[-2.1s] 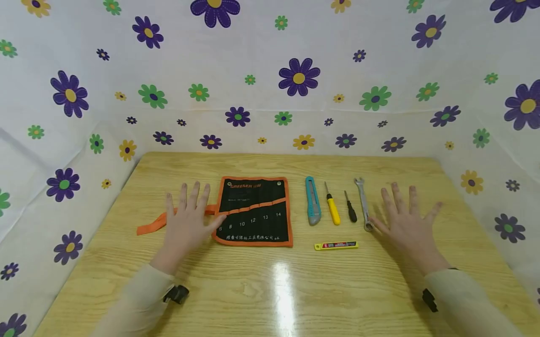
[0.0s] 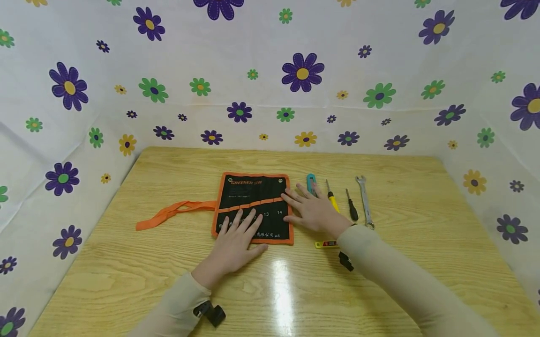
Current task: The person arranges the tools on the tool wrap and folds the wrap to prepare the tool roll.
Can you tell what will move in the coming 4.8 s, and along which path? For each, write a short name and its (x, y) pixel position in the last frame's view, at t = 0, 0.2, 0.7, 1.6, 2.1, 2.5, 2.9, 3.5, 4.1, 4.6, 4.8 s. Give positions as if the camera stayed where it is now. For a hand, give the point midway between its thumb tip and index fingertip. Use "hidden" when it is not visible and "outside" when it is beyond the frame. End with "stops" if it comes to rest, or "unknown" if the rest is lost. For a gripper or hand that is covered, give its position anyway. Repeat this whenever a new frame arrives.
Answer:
teal utility knife: (311, 184) (311, 184) (311, 184) (311, 184) (311, 184) (311, 184) (311, 184) (311, 184) (312, 196) (309, 196) (308, 194)

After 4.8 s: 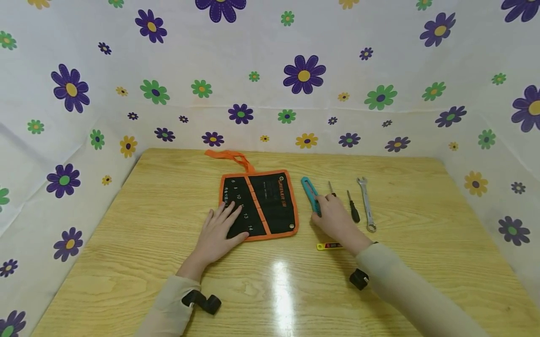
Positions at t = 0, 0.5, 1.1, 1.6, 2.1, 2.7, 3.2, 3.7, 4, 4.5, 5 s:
teal utility knife: (312, 197) (318, 196) (323, 195) (305, 201) (297, 216) (295, 220) (288, 223) (279, 226) (274, 226) stops
right hand: (315, 203) (323, 199) (321, 195) (311, 202) (308, 210) (304, 214) (297, 220) (288, 222) (283, 224) (274, 226) (271, 227)

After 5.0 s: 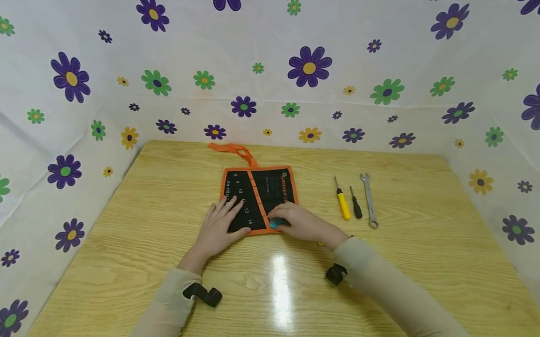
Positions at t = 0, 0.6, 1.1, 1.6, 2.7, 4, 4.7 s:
yellow spare blade case: (321, 243) (321, 243) (321, 243) (339, 241) (329, 238) (298, 205) (289, 201)
right hand: (273, 222) (300, 222) (330, 230) (349, 236) (340, 236) (308, 205) (299, 200)

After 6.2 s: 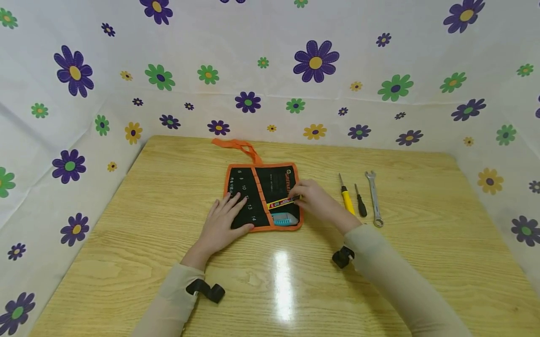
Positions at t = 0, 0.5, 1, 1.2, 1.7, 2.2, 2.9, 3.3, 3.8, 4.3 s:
yellow spare blade case: (284, 201) (283, 200) (273, 205) stops
right hand: (292, 200) (289, 200) (279, 205) (274, 206) (282, 204) (318, 203) (367, 199) (351, 197) (344, 200) (342, 197)

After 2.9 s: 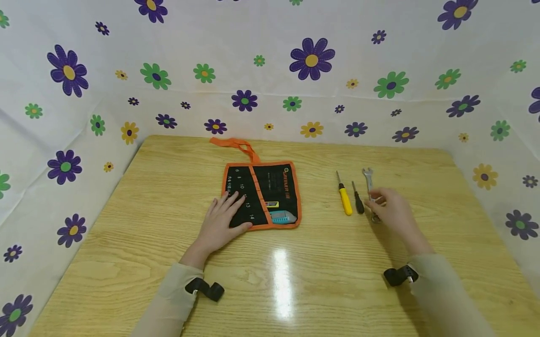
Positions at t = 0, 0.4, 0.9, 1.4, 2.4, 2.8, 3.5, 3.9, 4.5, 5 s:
yellow-handled screwdriver: (344, 198) (344, 198) (343, 195) (337, 192) (295, 189) (287, 189) (272, 191) (271, 190) stops
right hand: (364, 196) (348, 194) (341, 198) (339, 194) (298, 190) (289, 189) (277, 192) (275, 190) (269, 192) (278, 191)

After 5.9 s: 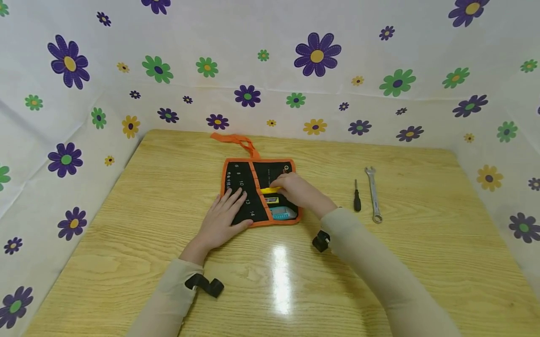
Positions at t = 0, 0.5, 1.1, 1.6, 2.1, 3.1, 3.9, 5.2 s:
small black screwdriver: (357, 198) (357, 198) (357, 198) (357, 198) (360, 199) (297, 182) (272, 180) (280, 181)
right hand: (274, 190) (273, 189) (328, 186) (347, 188) (352, 194) (299, 183) (273, 180) (290, 178)

